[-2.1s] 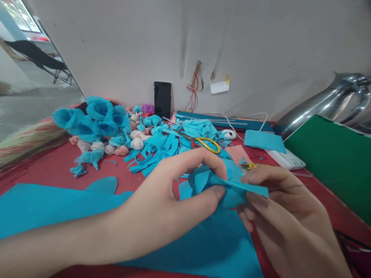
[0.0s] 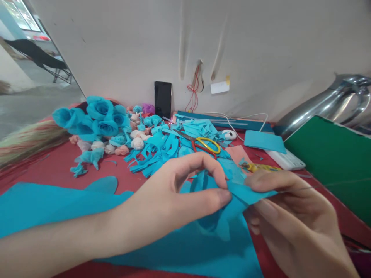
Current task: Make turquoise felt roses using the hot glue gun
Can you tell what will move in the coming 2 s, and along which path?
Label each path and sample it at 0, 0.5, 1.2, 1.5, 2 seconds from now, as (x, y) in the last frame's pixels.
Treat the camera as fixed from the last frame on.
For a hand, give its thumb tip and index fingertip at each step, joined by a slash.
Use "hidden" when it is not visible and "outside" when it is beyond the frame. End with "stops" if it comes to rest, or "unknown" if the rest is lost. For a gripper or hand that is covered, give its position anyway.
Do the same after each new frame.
turquoise felt rose on a wire stem: (231, 204) (218, 193) (215, 189) (216, 183) (219, 173)
left hand: (229, 191)/(220, 190) (237, 211)/(240, 189) (222, 196)/(225, 180) (216, 188)/(221, 178) (213, 176)/(215, 170)
right hand: (251, 199)/(258, 192) (241, 195)/(242, 186) (243, 189)/(246, 183) (239, 183)/(243, 179) (261, 177)/(265, 162)

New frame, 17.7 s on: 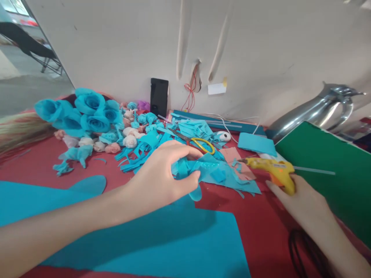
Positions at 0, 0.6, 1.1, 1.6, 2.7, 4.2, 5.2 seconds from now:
turquoise felt rose on a wire stem: (197, 168) (223, 209) (245, 241) hidden (210, 191) (210, 214) (209, 221)
left hand: (199, 172)/(201, 161) (210, 210)/(230, 198) (216, 237)/(236, 222) (223, 265)/(249, 234) (204, 198)/(220, 185) (208, 188)/(230, 192) (209, 191)/(218, 191)
right hand: (268, 177)/(279, 182) (254, 205)/(246, 191) unknown

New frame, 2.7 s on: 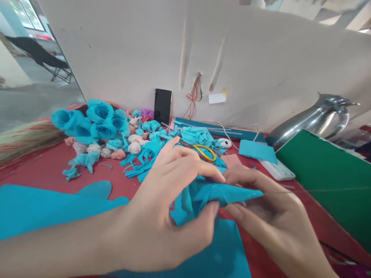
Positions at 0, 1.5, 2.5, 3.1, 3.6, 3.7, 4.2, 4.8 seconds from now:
turquoise felt rose on a wire stem: (213, 195) (214, 216) (213, 222) (211, 225) (209, 221) (208, 221) (208, 226) (215, 223)
left hand: (209, 201)/(222, 190) (212, 194)/(230, 197) (212, 196)/(220, 196) (209, 198)/(214, 198) (209, 191)/(213, 196) (211, 192)/(215, 197) (216, 190)/(223, 197) (216, 191)/(219, 192)
right hand: (219, 201)/(224, 192) (217, 203)/(217, 206) (214, 203)/(215, 210) (209, 206)/(212, 211) (210, 203)/(212, 206) (210, 203)/(211, 206) (203, 195)/(205, 193) (213, 202)/(215, 202)

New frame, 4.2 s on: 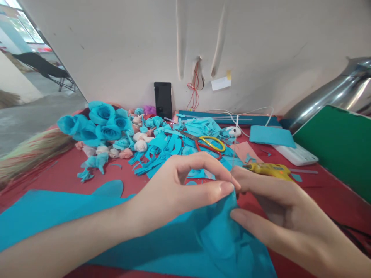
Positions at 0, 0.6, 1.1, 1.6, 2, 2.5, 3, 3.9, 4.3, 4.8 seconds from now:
turquoise felt rose on a wire stem: (224, 227) (231, 223) (229, 221) (228, 221) (229, 214) (232, 215) (230, 215) (221, 211) (221, 212) (221, 198)
left hand: (229, 185)/(239, 194) (230, 186)/(233, 187) (224, 191)/(228, 192) (234, 191)/(231, 190) (230, 184)/(221, 181) (238, 197)/(253, 196) (231, 190)/(204, 193) (233, 191)/(204, 187) (230, 184)/(201, 181) (220, 165)/(210, 167)
right hand: (215, 190)/(216, 188) (227, 198)/(229, 197) (227, 200)/(227, 199) (221, 188)/(224, 189) (232, 193)/(232, 195) (219, 187)/(222, 188) (228, 193)/(229, 196) (226, 194)/(223, 191) (221, 193)/(215, 195) (225, 181)/(222, 180)

